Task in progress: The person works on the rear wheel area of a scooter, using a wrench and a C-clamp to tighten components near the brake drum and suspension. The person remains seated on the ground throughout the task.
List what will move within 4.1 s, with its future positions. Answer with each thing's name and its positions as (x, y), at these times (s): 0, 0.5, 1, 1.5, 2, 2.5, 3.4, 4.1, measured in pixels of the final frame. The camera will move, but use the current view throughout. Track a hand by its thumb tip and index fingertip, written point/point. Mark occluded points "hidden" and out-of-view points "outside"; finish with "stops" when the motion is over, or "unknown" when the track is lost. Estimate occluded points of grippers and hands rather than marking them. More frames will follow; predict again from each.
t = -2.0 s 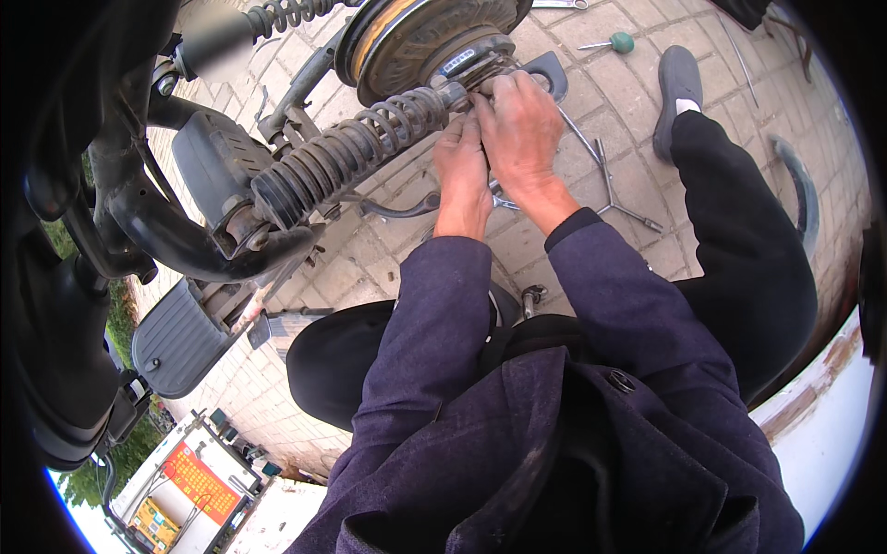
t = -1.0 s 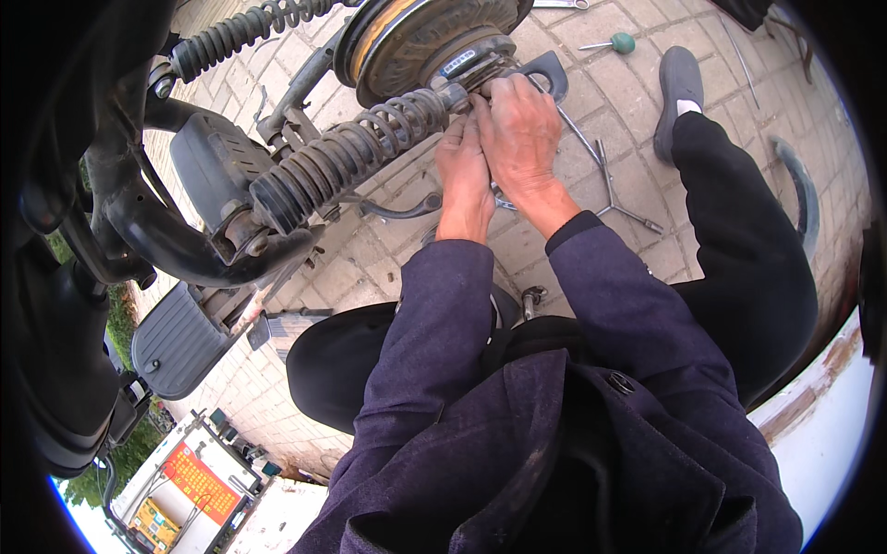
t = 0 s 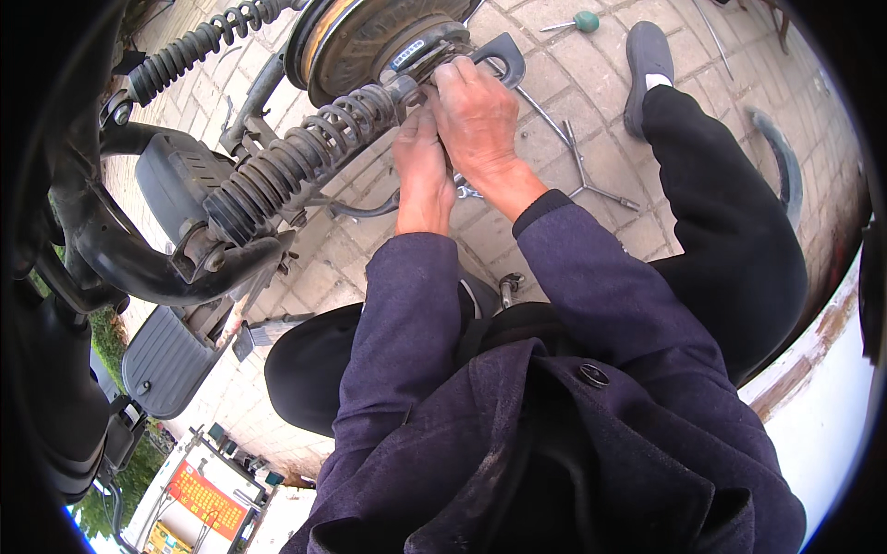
Y-shaped metal socket wrench: (583, 187) (583, 187) (583, 187) (583, 187) (585, 179) (577, 179) (549, 205) (506, 158)
left hand: (428, 106)/(442, 97) (451, 95)/(469, 89) (467, 82)/(483, 78) (451, 97)/(465, 92) (446, 99)/(458, 100) (464, 140)/(472, 134) (444, 147)/(457, 140) (449, 144)/(460, 133)
right hand: (441, 91)/(445, 87) (457, 81)/(468, 70) (466, 73)/(477, 59) (457, 84)/(463, 74) (581, 151)/(585, 140) (574, 182)/(573, 177) (545, 154)/(538, 122) (498, 145)/(495, 119)

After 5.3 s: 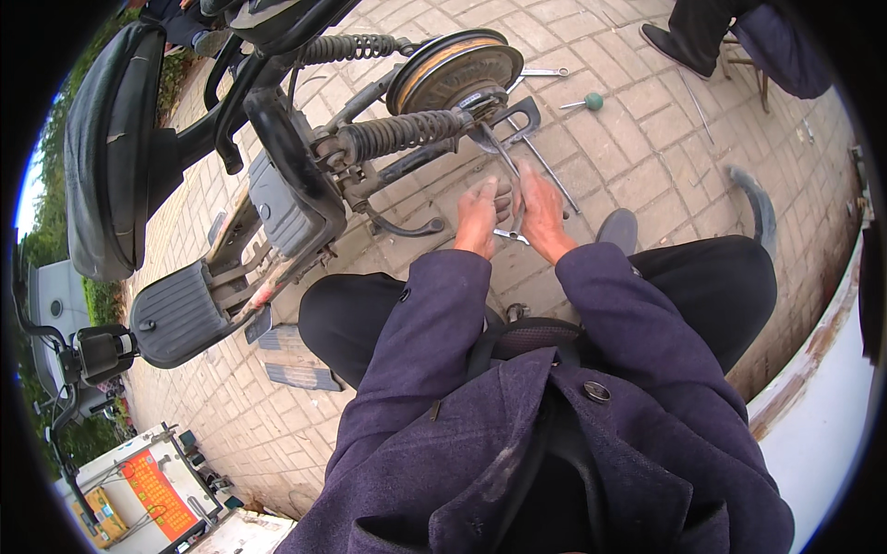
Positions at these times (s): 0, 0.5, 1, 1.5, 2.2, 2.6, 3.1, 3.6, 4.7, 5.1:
left hand: (492, 180)/(500, 179) (495, 178)/(504, 178) (497, 179)/(505, 178) (483, 183)/(496, 182) (511, 213)/(516, 233) (517, 207)/(525, 225) (484, 190)/(495, 199) (512, 210)/(516, 223) (504, 206)/(518, 227) (523, 212)/(528, 225)
right hand: (520, 191)/(515, 163) (514, 190)/(513, 165) (516, 195)/(515, 163) (507, 185)/(510, 163) (531, 161)/(506, 176) (528, 192)/(538, 169) (518, 167)/(499, 176) (541, 167)/(512, 190) (522, 159)/(505, 170) (545, 200)/(563, 187)

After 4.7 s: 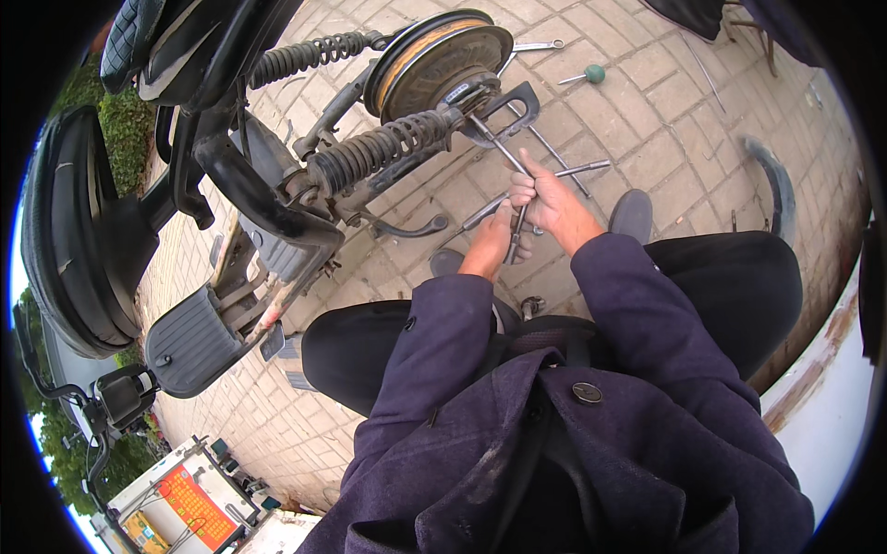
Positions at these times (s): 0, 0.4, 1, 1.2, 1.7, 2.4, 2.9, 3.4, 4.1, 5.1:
left hand: (508, 201)/(525, 221) (529, 209)/(535, 222) (501, 190)/(512, 206) (495, 187)/(502, 200) (520, 205)/(521, 210) (490, 191)/(495, 208) (522, 206)/(529, 224) (495, 187)/(506, 205) (518, 204)/(526, 221) (528, 207)/(530, 224)
right hand: (523, 148)/(506, 162) (552, 190)/(571, 174) (513, 164)/(501, 172) (520, 153)/(497, 168) (554, 187)/(566, 184) (523, 153)/(505, 164) (548, 190)/(564, 174) (518, 158)/(503, 172) (546, 194)/(556, 168) (544, 181)/(556, 174)

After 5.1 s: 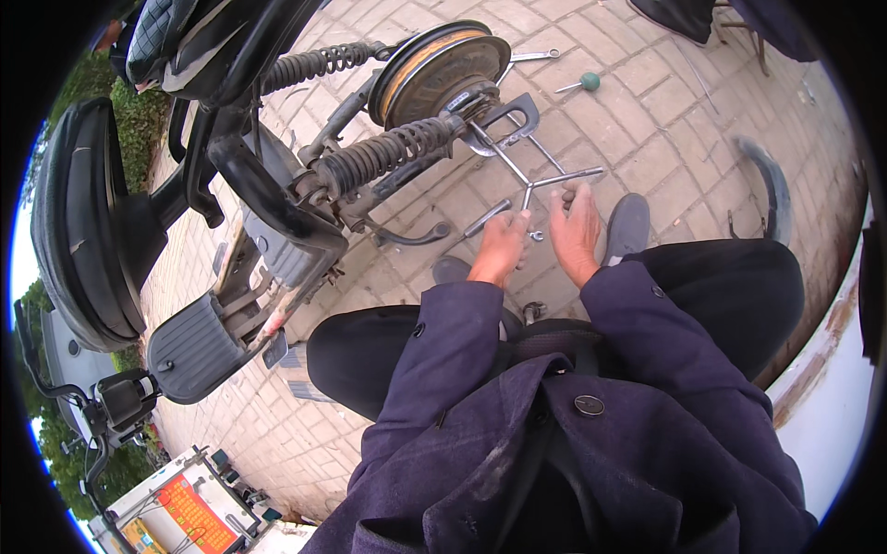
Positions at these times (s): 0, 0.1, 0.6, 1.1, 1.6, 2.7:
left hand: (528, 212)/(530, 229) (529, 209)/(531, 227) (485, 194)/(498, 210) (514, 211)/(516, 228) (494, 191)/(506, 210) (508, 198)/(515, 220)
right hand: (544, 186)/(554, 179) (543, 190)/(546, 166) (520, 160)/(499, 174) (542, 202)/(552, 196) (512, 171)/(503, 174) (510, 176)/(509, 173)

